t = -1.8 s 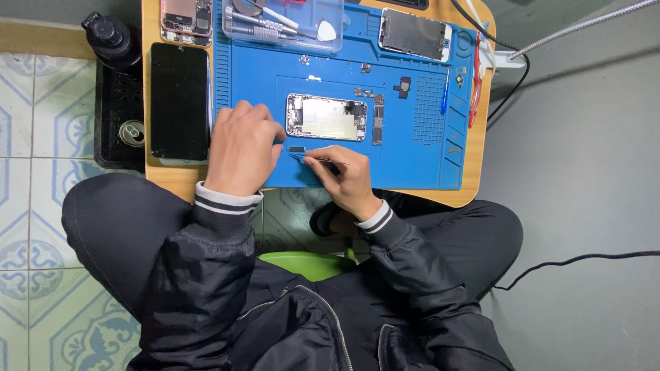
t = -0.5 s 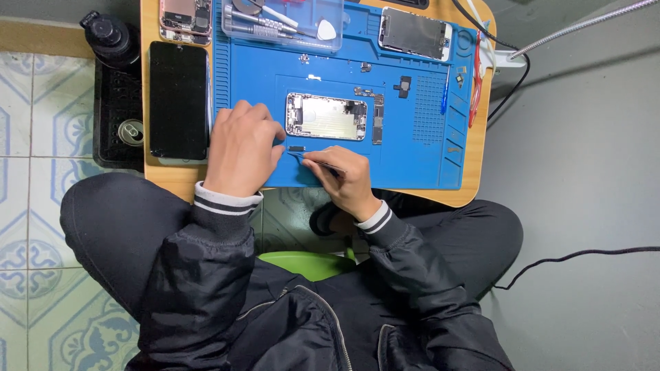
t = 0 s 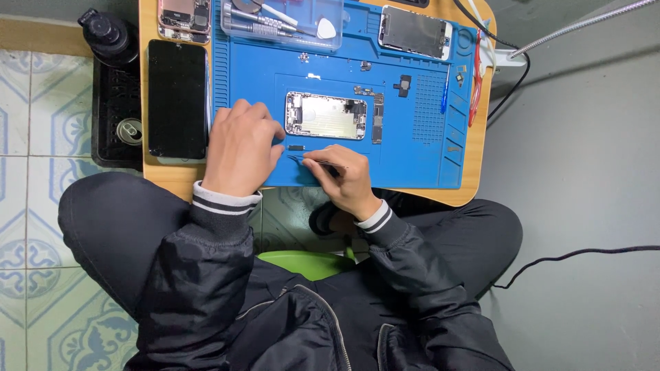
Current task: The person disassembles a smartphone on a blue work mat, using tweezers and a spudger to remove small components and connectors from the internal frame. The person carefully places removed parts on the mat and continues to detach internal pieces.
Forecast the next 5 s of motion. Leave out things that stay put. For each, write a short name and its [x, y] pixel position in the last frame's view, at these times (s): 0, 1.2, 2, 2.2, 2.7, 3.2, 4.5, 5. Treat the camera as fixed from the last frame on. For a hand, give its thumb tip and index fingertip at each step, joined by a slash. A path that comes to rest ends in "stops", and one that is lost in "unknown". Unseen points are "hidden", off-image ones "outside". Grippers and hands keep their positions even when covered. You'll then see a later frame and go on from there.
metal tweezers: [319, 162] [321, 159] [322, 157] [322, 157] [324, 155] [324, 157] [339, 158] [336, 156]
right hand: [308, 158]/[302, 157] [309, 156]/[304, 155] [309, 154]/[305, 153] [309, 153]/[304, 152] [311, 154]/[306, 151] [311, 154]/[307, 152] [327, 151]/[322, 155] [322, 149]/[320, 152]

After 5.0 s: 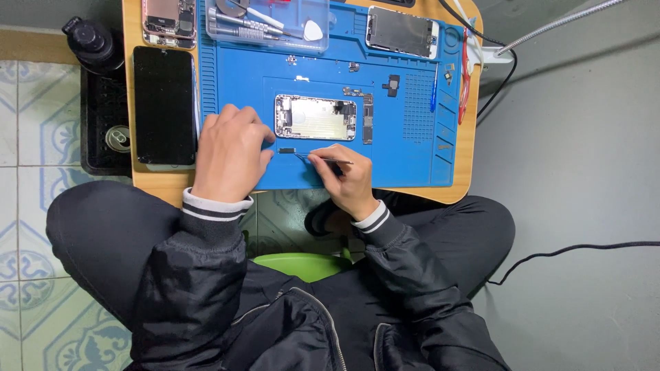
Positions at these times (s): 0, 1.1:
metal tweezers: [326, 159] [384, 144]
left hand: [265, 152]/[267, 142] [269, 135]/[268, 135]
right hand: [312, 153]/[310, 156] [365, 130]/[360, 131]

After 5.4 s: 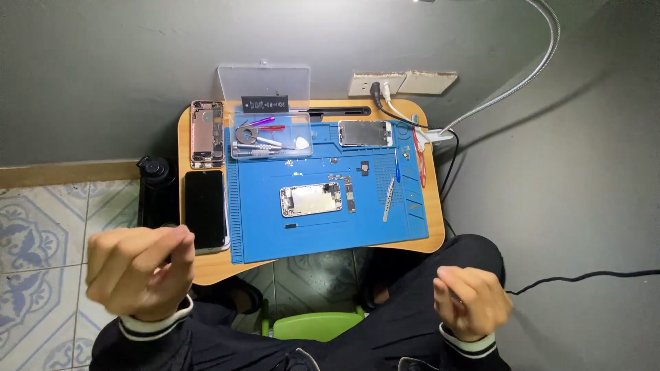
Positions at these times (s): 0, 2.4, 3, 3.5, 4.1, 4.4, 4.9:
left hand: [186, 235]/[182, 231] [186, 200]/[184, 203] [144, 210]/[145, 214] [138, 191]/[136, 194] [144, 195]/[149, 209] [140, 202]/[144, 220] [135, 221]/[144, 221]
right hand: [444, 280]/[445, 275] [468, 339]/[470, 349] [451, 262]/[451, 257] [455, 237]/[458, 234] [468, 167]/[455, 178] [450, 176]/[441, 183] [444, 175]/[451, 195]

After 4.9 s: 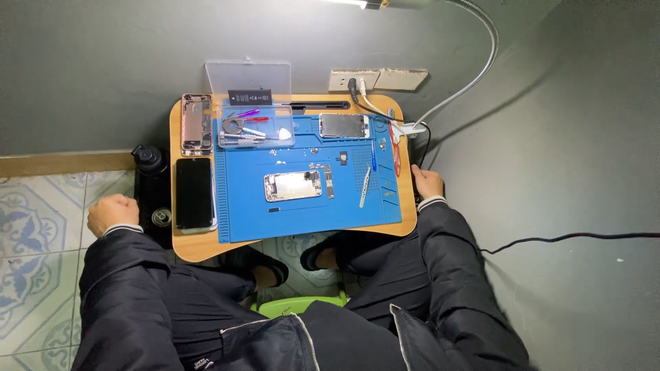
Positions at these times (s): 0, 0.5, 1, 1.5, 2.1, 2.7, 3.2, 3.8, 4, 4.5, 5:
left hand: [125, 204]/[133, 204] [130, 210]/[137, 212] [127, 212]/[136, 216] [133, 210]/[142, 216] [141, 210]/[141, 220] [145, 210]/[145, 219] [145, 207]/[145, 218] [140, 203]/[142, 213] [139, 202]/[140, 210] [133, 197]/[131, 211] [145, 176]/[133, 189]
right hand: [414, 164]/[420, 183] [420, 176]/[425, 186] [419, 177]/[422, 185] [418, 175]/[418, 183] [415, 173]/[415, 185] [416, 174]/[416, 186] [412, 173]/[415, 186] [411, 173]/[413, 186] [410, 173]/[413, 185] [408, 173]/[412, 186] [419, 174]/[412, 181]

